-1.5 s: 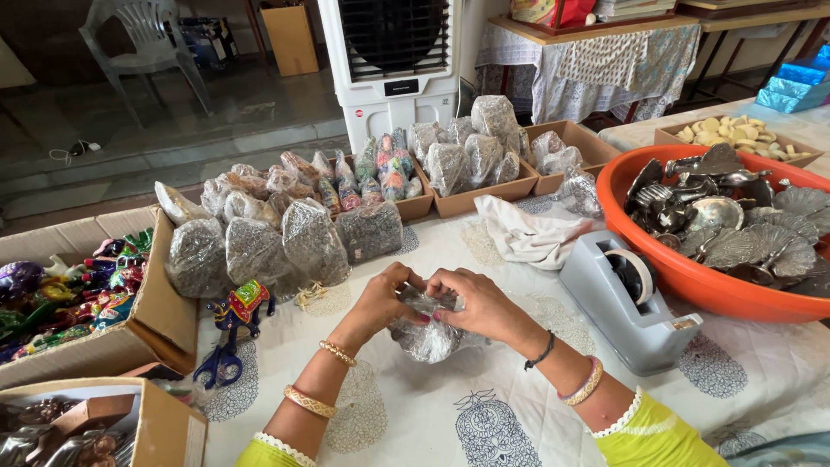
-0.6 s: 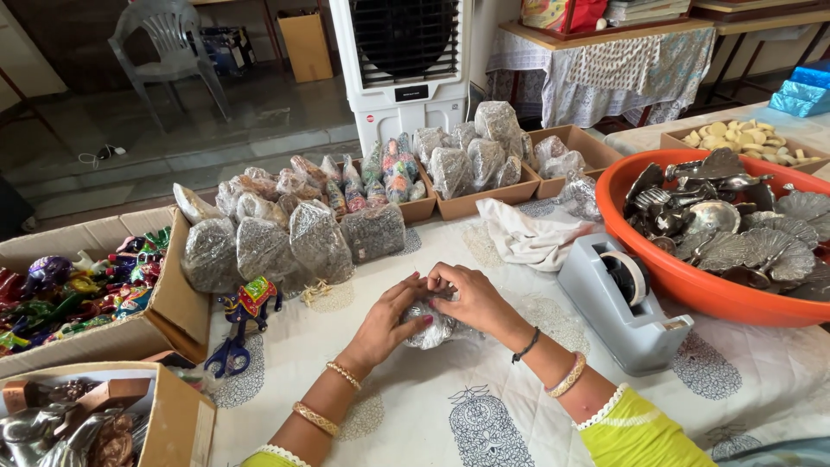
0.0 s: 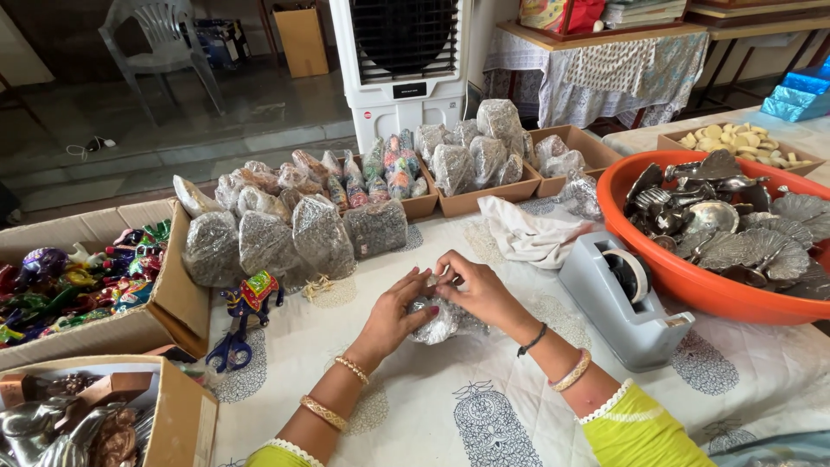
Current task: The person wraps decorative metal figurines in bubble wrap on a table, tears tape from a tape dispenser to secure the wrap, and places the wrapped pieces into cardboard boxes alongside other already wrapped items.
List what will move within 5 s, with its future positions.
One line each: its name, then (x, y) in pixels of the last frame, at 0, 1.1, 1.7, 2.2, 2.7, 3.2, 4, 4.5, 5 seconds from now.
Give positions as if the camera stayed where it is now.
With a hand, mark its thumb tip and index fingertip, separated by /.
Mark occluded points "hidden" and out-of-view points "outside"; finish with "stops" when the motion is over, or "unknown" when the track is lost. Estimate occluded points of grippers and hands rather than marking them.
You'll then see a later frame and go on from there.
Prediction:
right hand: (439, 292)/(443, 273) (445, 319)/(450, 304) (460, 277)/(463, 274) (619, 269)/(624, 261) (660, 303)/(660, 307) (684, 307)/(685, 308) (650, 371)/(654, 366) (439, 305)/(443, 303) (434, 307)/(438, 297)

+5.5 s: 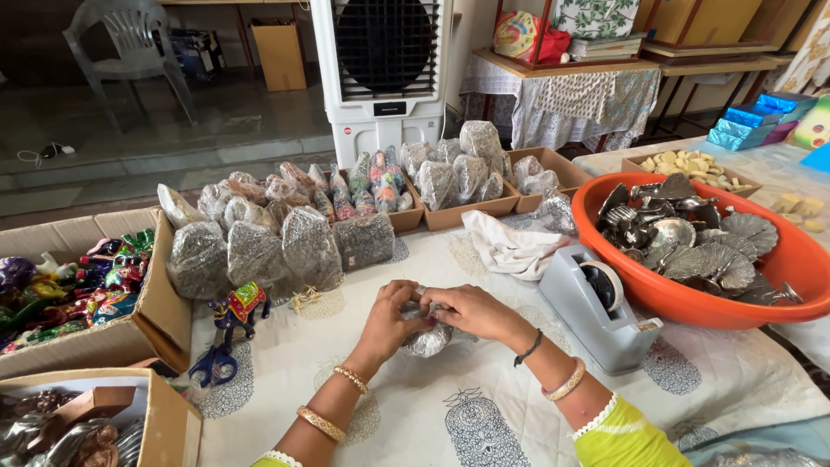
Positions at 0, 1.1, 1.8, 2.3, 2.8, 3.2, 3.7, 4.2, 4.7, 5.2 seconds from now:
bubble-wrapped metal figurine: (428, 331) (433, 323) (434, 320) (437, 317) (441, 317) stops
right hand: (434, 315)/(428, 305) (440, 311)/(432, 303) (441, 308)/(442, 292) (494, 255)/(497, 249) (635, 280)/(641, 276) (635, 307)/(636, 311) (640, 309)/(643, 308) (649, 322)/(651, 309) (649, 342)/(646, 340) (533, 323)/(531, 321)

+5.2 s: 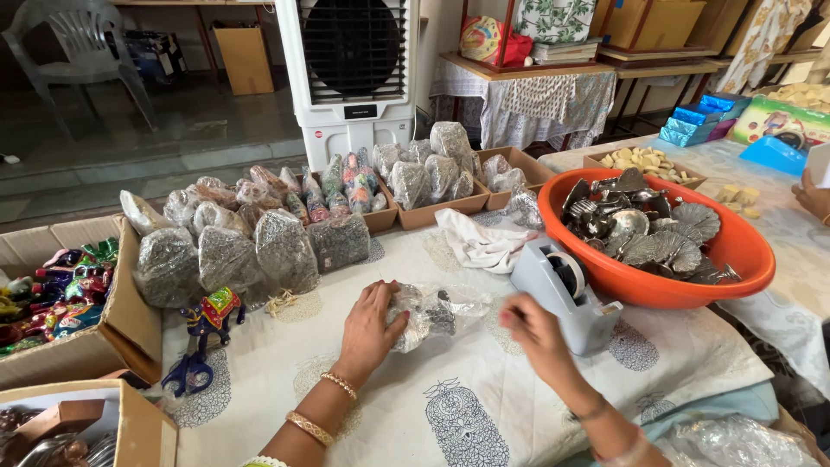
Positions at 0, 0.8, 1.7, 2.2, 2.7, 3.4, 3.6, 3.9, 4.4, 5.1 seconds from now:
bubble-wrapped metal figurine: (420, 315) (416, 323) (419, 319) (418, 315) (425, 313) (413, 333) (417, 327) (419, 326) stops
left hand: (408, 313)/(396, 291) (405, 317)/(396, 291) (406, 317)/(399, 299) (406, 313)/(399, 299) (420, 312)/(407, 282) (432, 317)/(421, 275) (432, 314)/(421, 281) (433, 307)/(421, 278) (432, 306)/(421, 275) (429, 304)/(427, 294)
right hand: (506, 316)/(504, 314) (407, 294)/(412, 293) (415, 299)/(414, 282) (421, 291)/(416, 284) (433, 272)/(426, 265) (432, 281)/(439, 274) (444, 309)/(445, 289) (461, 316)/(451, 292) (441, 296)/(438, 283) (456, 303)/(456, 290)

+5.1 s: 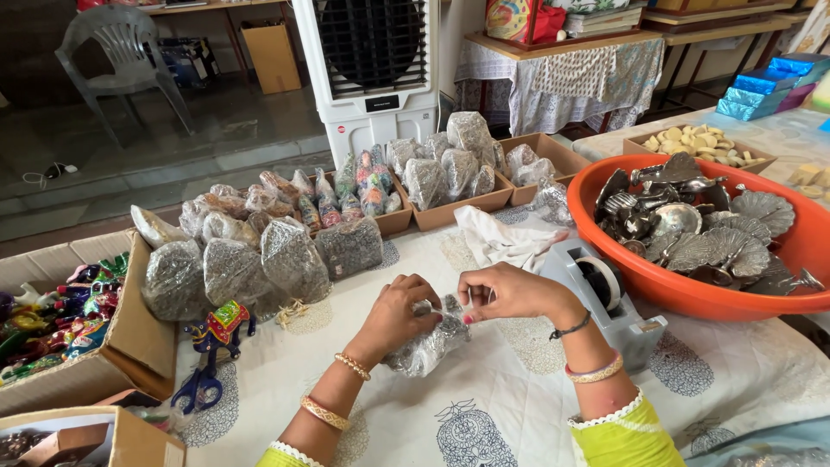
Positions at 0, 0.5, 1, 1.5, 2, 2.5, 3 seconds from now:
right hand: (467, 322)/(468, 306) (462, 306)/(471, 293) (463, 303)/(461, 294) (452, 298)/(453, 293) (453, 290)/(456, 278) (452, 295)/(448, 279) (454, 293)/(448, 287)

